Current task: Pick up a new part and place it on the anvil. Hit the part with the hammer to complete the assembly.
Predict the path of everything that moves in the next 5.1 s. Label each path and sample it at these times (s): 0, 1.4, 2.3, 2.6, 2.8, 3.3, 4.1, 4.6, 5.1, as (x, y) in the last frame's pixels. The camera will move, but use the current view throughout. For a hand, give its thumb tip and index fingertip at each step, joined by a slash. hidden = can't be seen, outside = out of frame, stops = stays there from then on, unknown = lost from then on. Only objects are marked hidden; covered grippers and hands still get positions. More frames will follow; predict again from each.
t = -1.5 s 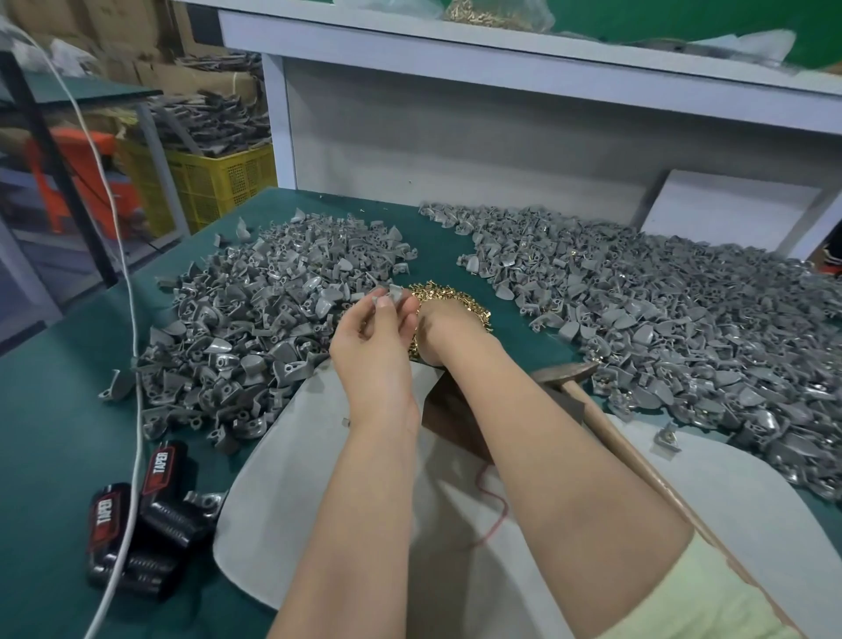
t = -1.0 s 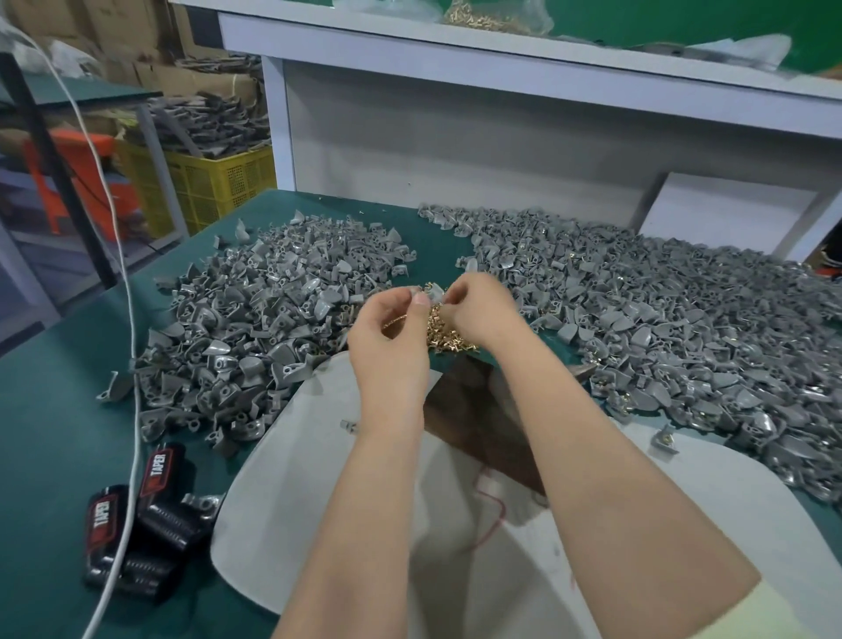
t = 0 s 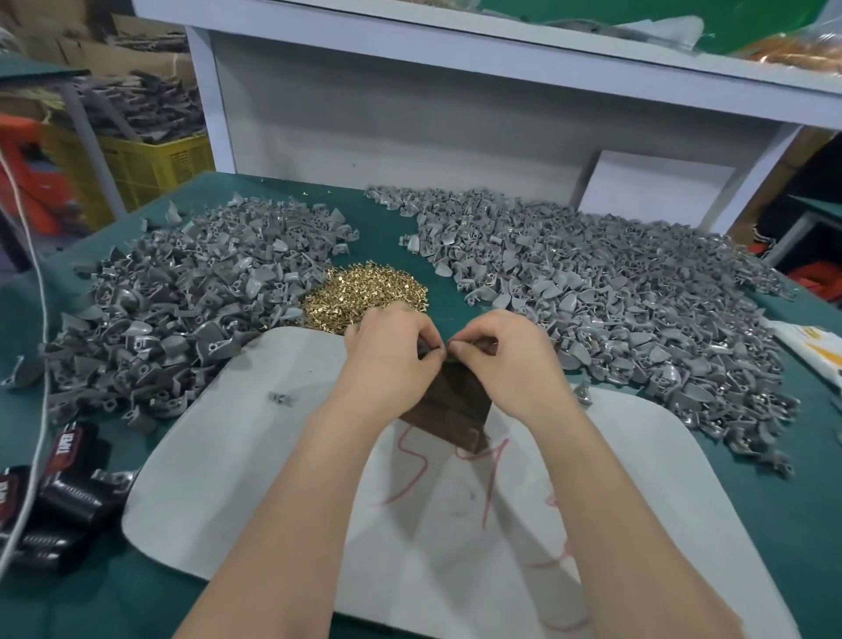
wooden-handled hammer: (537, 419) (537, 419) (537, 419) (565, 412) (570, 374) (581, 327) (582, 374) (552, 397) (536, 413)
small gray plastic part: (446, 348) (444, 349) (453, 351) (447, 349) (446, 347) (444, 346) (440, 345) (442, 333) (461, 284)
left hand: (445, 342)/(444, 348) (443, 342)/(442, 348) (443, 343)/(445, 352) (435, 344)/(438, 353) (431, 342)/(433, 351) (433, 340)/(425, 357) (425, 342)/(424, 361) (432, 330)/(433, 335) (423, 305)/(423, 292)
right hand: (450, 343)/(447, 343) (450, 336)/(449, 340) (493, 327)/(488, 319) (511, 375)/(524, 381) (523, 340)/(530, 332) (526, 305)/(517, 236) (512, 349)/(487, 294) (498, 342)/(499, 351) (465, 281)/(457, 273)

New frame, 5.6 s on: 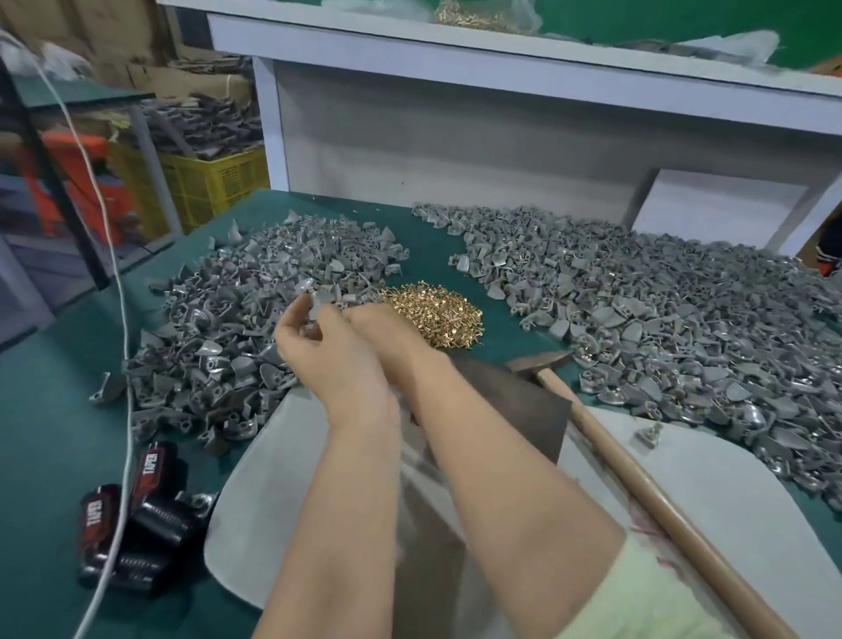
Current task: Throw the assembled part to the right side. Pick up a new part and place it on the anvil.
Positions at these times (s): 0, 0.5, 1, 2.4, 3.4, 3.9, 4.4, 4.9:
small gray plastic part: (320, 303) (432, 300) (406, 287) (433, 297) (498, 369) stops
left hand: (320, 306)/(308, 294) (436, 301)/(434, 289) (397, 289)/(395, 288) (422, 303)/(424, 300) (486, 365)/(498, 366) (493, 364)/(497, 364) (477, 366)/(491, 375) (493, 365)/(495, 365)
right hand: (345, 333)/(337, 340) (435, 293)/(433, 300) (451, 341)/(460, 330) (450, 306)/(448, 317) (516, 358)/(502, 346) (506, 362)/(500, 362) (518, 359)/(505, 358) (505, 364)/(503, 367)

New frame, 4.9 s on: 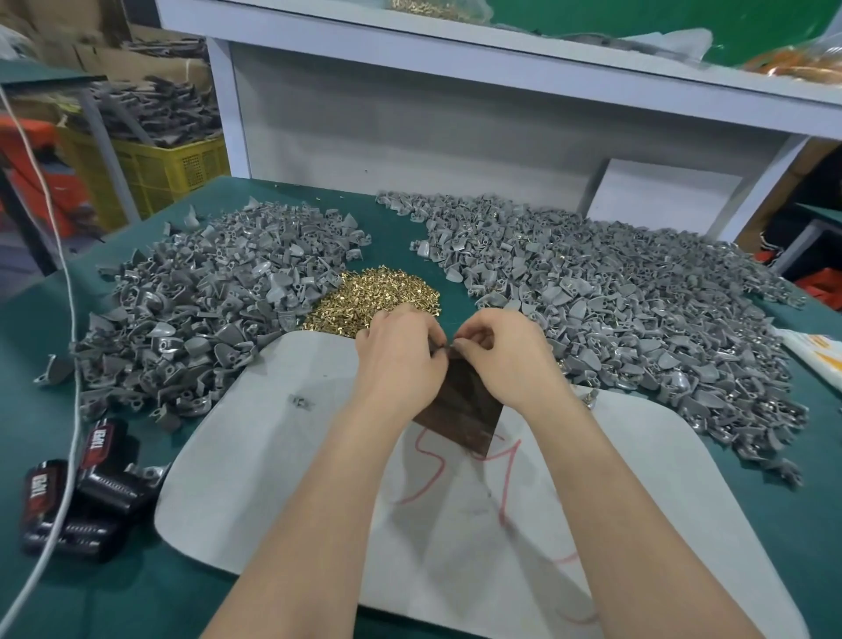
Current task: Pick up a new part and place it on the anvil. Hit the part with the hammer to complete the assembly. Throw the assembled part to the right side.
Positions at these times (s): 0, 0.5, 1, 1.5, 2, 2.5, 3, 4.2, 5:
wooden-handled hammer: (514, 336) (514, 336) (514, 336) (574, 370) (604, 374) (581, 400) (568, 369) hidden hidden
small gray plastic part: (450, 348) (454, 348) (458, 348) (451, 347) (450, 347) (447, 349) (449, 345) (431, 307) hidden
left hand: (444, 339)/(446, 339) (427, 340)/(438, 347) (445, 340)/(447, 344) (440, 340)/(443, 347) (441, 344)/(442, 355) (443, 342)/(442, 349) (437, 344)/(444, 352) (349, 293)/(351, 272) (319, 282)/(312, 254)
right hand: (455, 338)/(453, 341) (468, 322)/(453, 324) (497, 326)/(481, 325) (540, 348)/(543, 344) (520, 335)/(484, 277) (511, 360)/(467, 306) (516, 329)/(504, 282) (428, 306)/(437, 293) (412, 258)/(418, 214)

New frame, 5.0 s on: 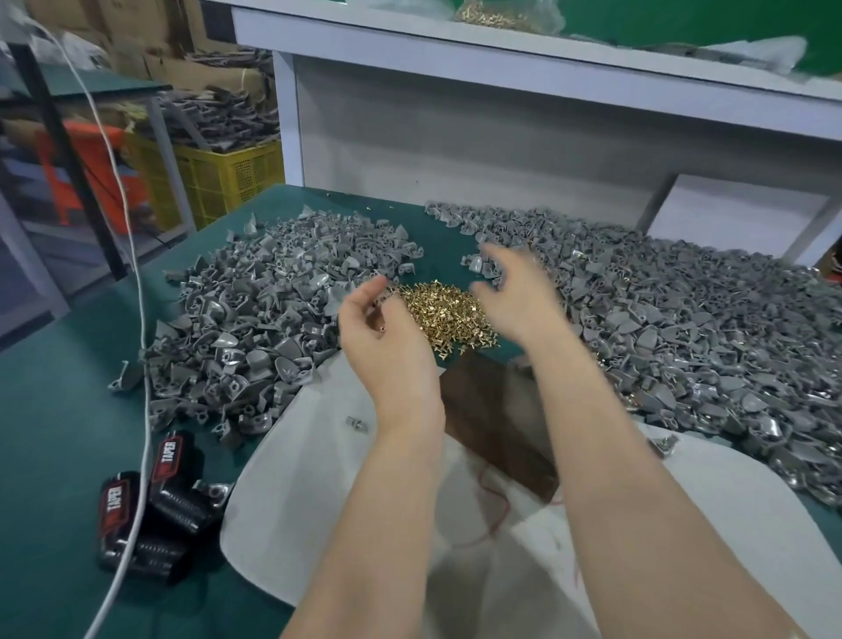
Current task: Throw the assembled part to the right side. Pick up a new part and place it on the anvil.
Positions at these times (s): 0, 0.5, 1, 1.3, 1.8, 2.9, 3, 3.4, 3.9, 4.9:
wooden-handled hammer: hidden (622, 451) (622, 451) (622, 451) (622, 451) (622, 451) (622, 451) (622, 451) (644, 442) (693, 421)
small gray plastic part: hidden (323, 284) (446, 294) (419, 286) (436, 288) (519, 375) stops
left hand: (386, 303)/(381, 274) (327, 295)/(314, 270) (446, 287)/(444, 298) (410, 291)/(406, 288) (422, 292)/(424, 287) (512, 368)/(516, 377) (514, 369)/(515, 378) (513, 371)/(515, 374) (517, 370)/(513, 374) (507, 374)/(505, 377)
right hand: (475, 278)/(482, 232) (339, 305)/(336, 305) (454, 308)/(447, 300) (438, 345)/(453, 335) (449, 329)/(452, 321) (525, 372)/(525, 380) (526, 372)/(527, 380) (528, 367)/(522, 373) (526, 368)/(518, 376) (601, 354)/(609, 363)

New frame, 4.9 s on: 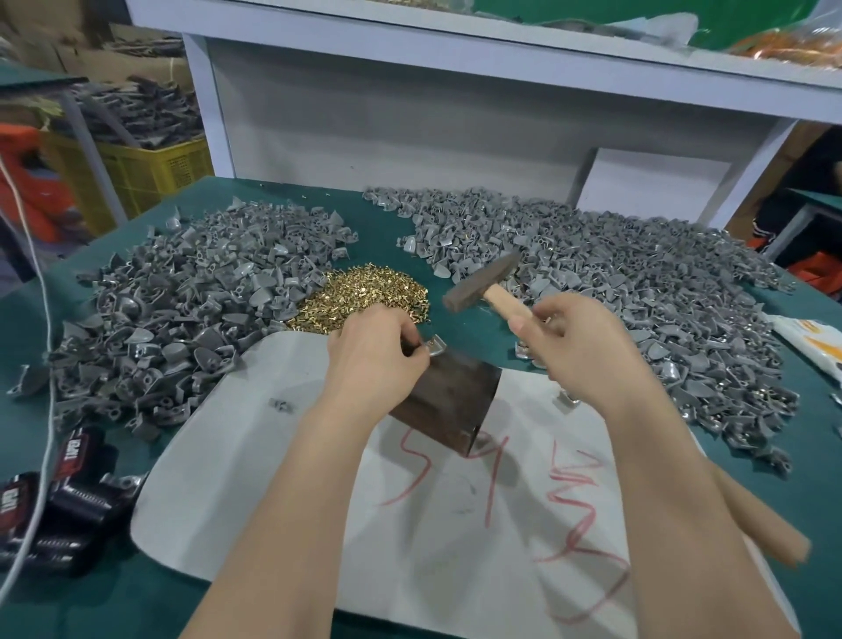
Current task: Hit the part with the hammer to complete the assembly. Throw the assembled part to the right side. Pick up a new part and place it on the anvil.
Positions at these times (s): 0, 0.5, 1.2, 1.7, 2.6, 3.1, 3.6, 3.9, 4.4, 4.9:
wooden-handled hammer: (579, 365) (565, 395) (558, 385) (555, 394) (530, 399) (530, 399) (530, 399) (530, 399) hidden hidden
small gray plastic part: hidden hidden hidden hidden (258, 296) (350, 265) (332, 261) (342, 261) (396, 279) (445, 346)
left hand: (427, 343)/(423, 345) (423, 345)/(421, 351) (425, 340)/(423, 348) (421, 329)/(428, 337) (252, 306)/(236, 285) (355, 273)/(355, 256) (325, 265)/(323, 265) (331, 262)/(330, 264) (379, 277)/(382, 275) (434, 339)/(438, 340)
right hand: (510, 315)/(519, 324) (474, 347)/(445, 291) (478, 338)/(458, 292) (495, 339)/(497, 362) (289, 311)/(282, 316) (361, 281)/(349, 269) (369, 328)/(362, 323) (366, 322)/(364, 327) (404, 271)/(399, 272) (449, 334)/(443, 333)

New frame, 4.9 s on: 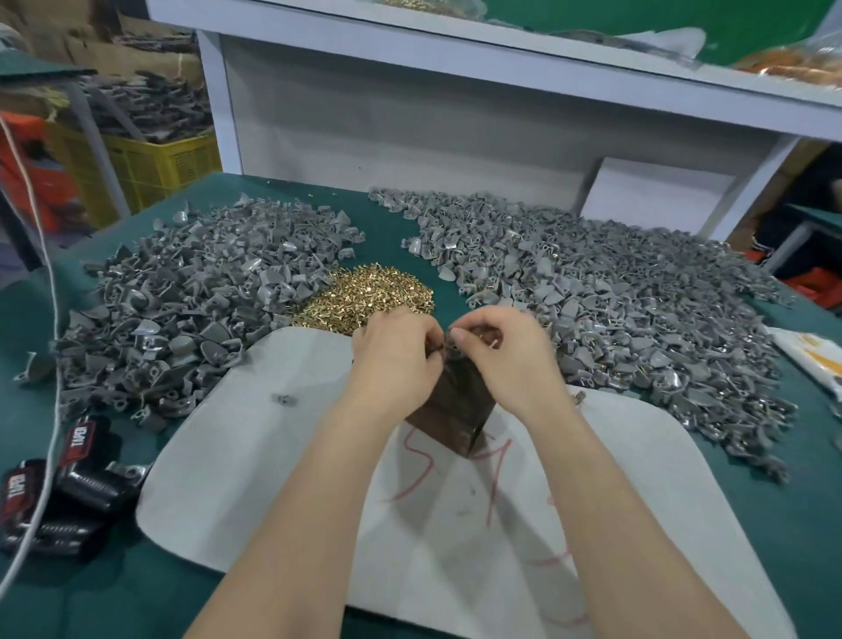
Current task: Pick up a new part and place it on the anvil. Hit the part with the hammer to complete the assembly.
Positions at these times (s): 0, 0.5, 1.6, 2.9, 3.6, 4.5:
wooden-handled hammer: hidden hidden hidden (572, 377) (563, 394) (565, 366)
right hand: (455, 335)/(449, 333) (457, 340)/(451, 341) (458, 341)/(457, 346) (528, 336)/(536, 336) (494, 344)/(474, 296) (509, 314)/(500, 304)

